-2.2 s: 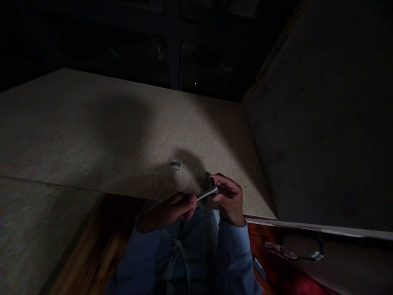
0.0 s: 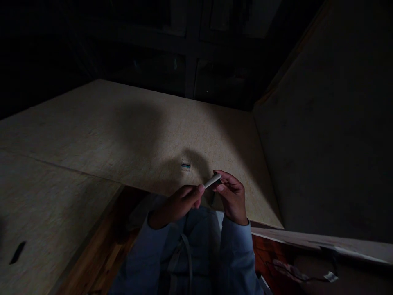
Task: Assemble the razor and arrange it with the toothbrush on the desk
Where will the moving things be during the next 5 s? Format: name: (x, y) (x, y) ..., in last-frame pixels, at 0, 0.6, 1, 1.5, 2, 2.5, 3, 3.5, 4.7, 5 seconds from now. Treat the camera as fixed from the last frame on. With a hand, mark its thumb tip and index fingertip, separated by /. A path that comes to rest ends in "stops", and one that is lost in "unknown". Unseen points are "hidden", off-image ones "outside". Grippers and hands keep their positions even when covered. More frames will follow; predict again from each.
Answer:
white toothbrush: (207, 184) (208, 177) (203, 176) (204, 179) (204, 179) (206, 181) (207, 181) (207, 181) (202, 178) (202, 177)
dark razor cartridge: (217, 180) (234, 185) (241, 184) (242, 187) (254, 202) (256, 202) hidden hidden hidden hidden
left hand: (204, 186)/(197, 206) (209, 183)/(208, 187) (200, 181)/(204, 177) (205, 183)/(204, 181) (204, 184)/(203, 186) (208, 182)/(205, 185) (208, 181)/(204, 185) (207, 182)/(206, 182) (206, 179)/(205, 179) (204, 179)/(203, 177)
right hand: (215, 186)/(216, 173) (232, 191)/(234, 179) (238, 190)/(242, 180) (238, 194)/(243, 184) (250, 207)/(254, 197) (250, 206)/(254, 198) (266, 200)/(263, 193) (267, 195)/(263, 194) (264, 196)/(264, 191) (262, 197)/(262, 192)

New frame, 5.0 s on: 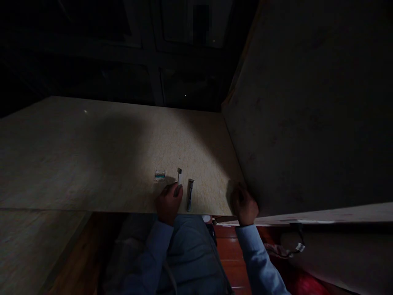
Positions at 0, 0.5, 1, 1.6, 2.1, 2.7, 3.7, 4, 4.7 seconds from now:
white toothbrush: (177, 184) (176, 189) (175, 189) (222, 190) (225, 184) (226, 191) (223, 189) (225, 194) (225, 194)
clear plastic cartridge case: (160, 175) (160, 175) (160, 175) (160, 175) (160, 175) (160, 175) (161, 179) (163, 181) (160, 183)
left hand: (180, 187)/(179, 184) (178, 193)/(178, 191) (178, 189)/(179, 191) (225, 183)/(224, 184) (228, 185)/(229, 186) (223, 196)/(227, 192) (163, 183)/(160, 170) (165, 187)/(162, 172) (165, 187)/(162, 175)
right hand: (236, 192)/(236, 186) (235, 194)/(233, 188) (235, 195)/(230, 190) (235, 194)/(231, 190) (235, 193)/(231, 189) (233, 195)/(229, 191) (222, 194)/(222, 191) (174, 190)/(173, 181) (164, 183)/(163, 183)

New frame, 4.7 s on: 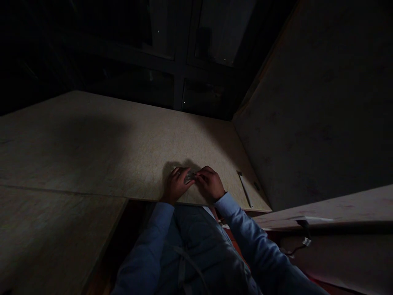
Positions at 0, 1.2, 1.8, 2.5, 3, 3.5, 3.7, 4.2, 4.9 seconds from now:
black and silver razor handle: (216, 187) (216, 187) (216, 187) (209, 188) (201, 192) (196, 192) (197, 192) (201, 193) (207, 190)
teal-striped razor cartridge: (191, 176) (245, 209) (249, 204) (231, 182) (212, 179) (205, 181) (206, 180) (213, 182) (222, 180)
clear plastic cartridge case: (189, 177) (257, 185) (252, 186) stops
left hand: (193, 180)/(191, 169) (260, 190)/(255, 181) (245, 182)/(242, 175) (214, 178)/(209, 180) (207, 178)/(209, 181) (204, 180)/(204, 180) (208, 182)/(204, 179) (214, 182)/(210, 182) (209, 173)/(214, 178)
right hand: (196, 176)/(194, 176) (244, 212)/(242, 206) (249, 207)/(246, 202) (231, 185)/(229, 184) (212, 182)/(209, 183) (206, 185)/(201, 181) (204, 187)/(202, 178) (208, 195)/(209, 178) (221, 189)/(216, 176)

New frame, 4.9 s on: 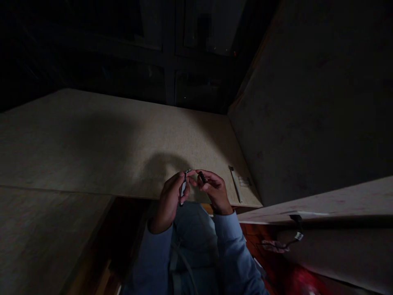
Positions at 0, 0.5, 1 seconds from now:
black and silver razor handle: (184, 188) (192, 179) (194, 181)
left hand: (185, 170)/(195, 175) (196, 176)/(197, 178) (197, 182)/(199, 179)

